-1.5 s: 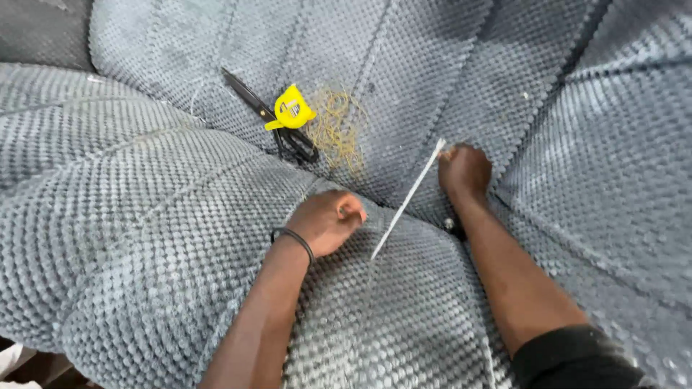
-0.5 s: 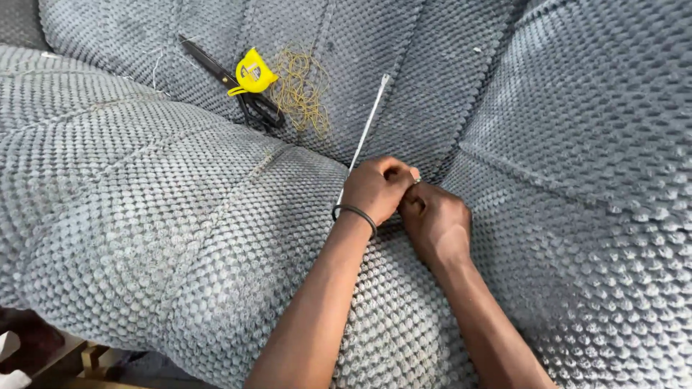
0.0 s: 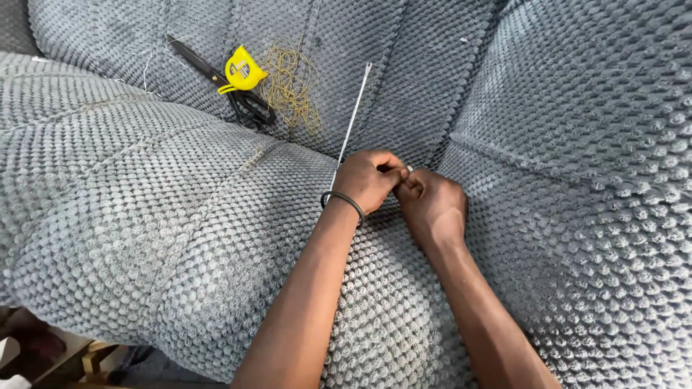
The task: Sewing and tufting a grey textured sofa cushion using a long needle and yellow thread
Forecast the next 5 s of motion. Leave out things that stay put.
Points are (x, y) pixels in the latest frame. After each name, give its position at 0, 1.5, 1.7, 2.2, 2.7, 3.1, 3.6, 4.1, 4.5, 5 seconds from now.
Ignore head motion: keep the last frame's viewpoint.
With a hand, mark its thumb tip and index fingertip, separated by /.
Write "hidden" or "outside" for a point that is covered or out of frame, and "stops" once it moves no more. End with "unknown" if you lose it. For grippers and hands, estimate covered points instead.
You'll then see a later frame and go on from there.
strand of yellow thread: (404, 178) (397, 159) (398, 155) (404, 154) (409, 153) (406, 143) (398, 156) (395, 150) (399, 137) (404, 121)
left hand: (399, 170)/(405, 168) (399, 142)/(389, 153) (395, 135)/(393, 145) (381, 109)/(403, 148) (405, 134)/(406, 146) (397, 131)/(395, 144) (367, 105)/(380, 133) (373, 104)/(407, 122) (371, 99)/(411, 106) (358, 97)/(347, 84)
right hand: (407, 185)/(405, 193) (404, 171)/(407, 177) (407, 173)/(410, 177) (413, 157)/(413, 142) (396, 158)/(401, 133) (414, 149)/(409, 144) (405, 165)/(400, 159) (395, 141)/(383, 133) (396, 129)/(390, 132) (413, 124)/(407, 127)

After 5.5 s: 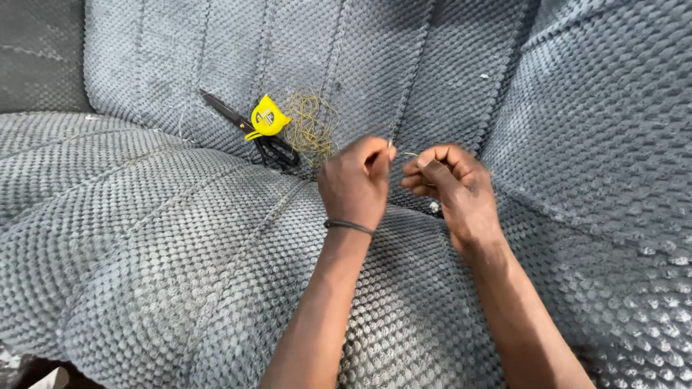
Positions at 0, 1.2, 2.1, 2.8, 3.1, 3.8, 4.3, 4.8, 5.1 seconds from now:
long metal upholstery needle: (389, 145) (358, 217) hidden hidden hidden (462, 258) (604, 164) (558, 156) (563, 153)
strand of yellow thread: (411, 155) (370, 188) (352, 232) (360, 227) stops
left hand: (389, 150)/(389, 153) (367, 175)/(369, 170) unknown
right hand: (421, 160)/(418, 165) (378, 183)/(377, 186) (353, 243)/(352, 246) (381, 251)/(372, 230) (382, 246)/(379, 215) (404, 323)/(380, 294) (613, 154)/(603, 142) (516, 213)/(545, 199) (504, 217)/(545, 208)

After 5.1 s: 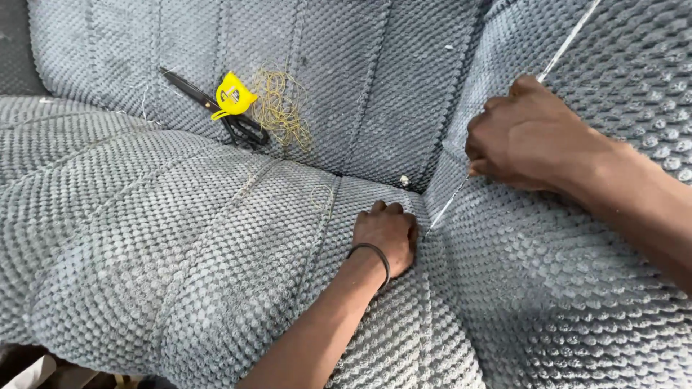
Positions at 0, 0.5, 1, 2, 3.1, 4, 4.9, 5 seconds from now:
long metal upholstery needle: (516, 111) (506, 115) (517, 115) (485, 104) (462, 157) (450, 164) (452, 170) (447, 163)
left hand: (415, 232)/(408, 234) (404, 240)/(407, 236) (396, 234)/(407, 243) (409, 226)/(410, 232) (400, 219)/(401, 222) (402, 205)/(403, 210) (399, 199)/(403, 204) (394, 201)/(401, 207)
right hand: (465, 178)/(503, 168) (465, 171)/(496, 163) (474, 159)/(518, 158) (442, 175)/(466, 171) (425, 220)/(442, 208) (419, 226)/(438, 211) (420, 213)/(433, 221) (413, 218)/(426, 216)

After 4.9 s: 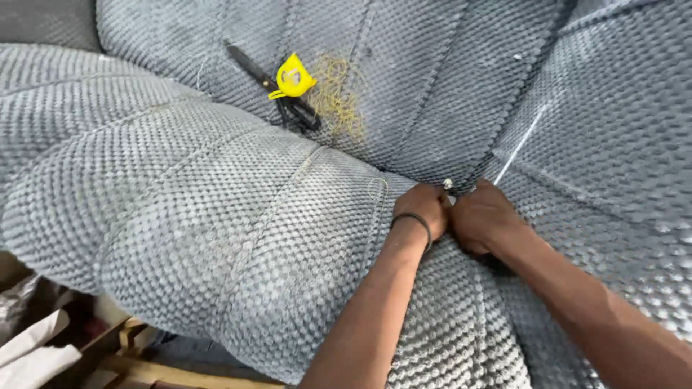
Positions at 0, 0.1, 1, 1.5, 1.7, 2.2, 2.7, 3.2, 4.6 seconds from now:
long metal upholstery needle: (497, 179) (495, 172) (495, 202) stops
strand of yellow thread: hidden hidden hidden hidden (360, 138) (381, 140) (481, 214) (541, 192) (520, 236)
left hand: (440, 201)/(441, 206) (435, 203)/(438, 209) (436, 202)/(444, 198) (436, 203)/(435, 207) (415, 187)/(423, 194) (401, 172)/(398, 162) (487, 204)/(474, 209) (511, 161)/(487, 178) (487, 208)/(489, 212)
right hand: (455, 218)/(467, 226) (451, 222)/(462, 220) (462, 214)/(472, 213) (375, 136)/(381, 136) (362, 139)/(377, 134) (384, 141)/(393, 142) (483, 212)/(486, 213) (583, 215)/(586, 221) (588, 258)/(566, 246)

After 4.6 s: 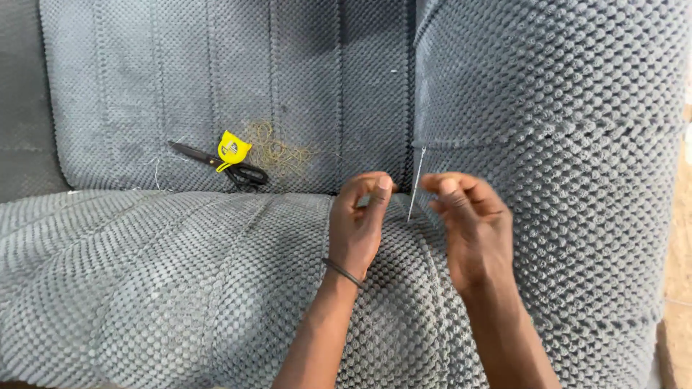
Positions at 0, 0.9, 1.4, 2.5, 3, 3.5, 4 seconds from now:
strand of yellow thread: (409, 189) (425, 170) (418, 145) (421, 149) (414, 146) hidden hidden
left hand: (380, 179)/(393, 184) (419, 152)/(417, 151) (417, 154)/(418, 153) (421, 154)/(423, 150) (408, 143)/(410, 146) (357, 160)/(343, 159) (445, 297)/(439, 309)
right hand: (445, 181)/(435, 181) (428, 174)/(431, 160) (424, 141)/(432, 145) (424, 146)/(426, 156) (420, 147)/(422, 149) (467, 255)/(469, 246) (454, 317)/(452, 309)

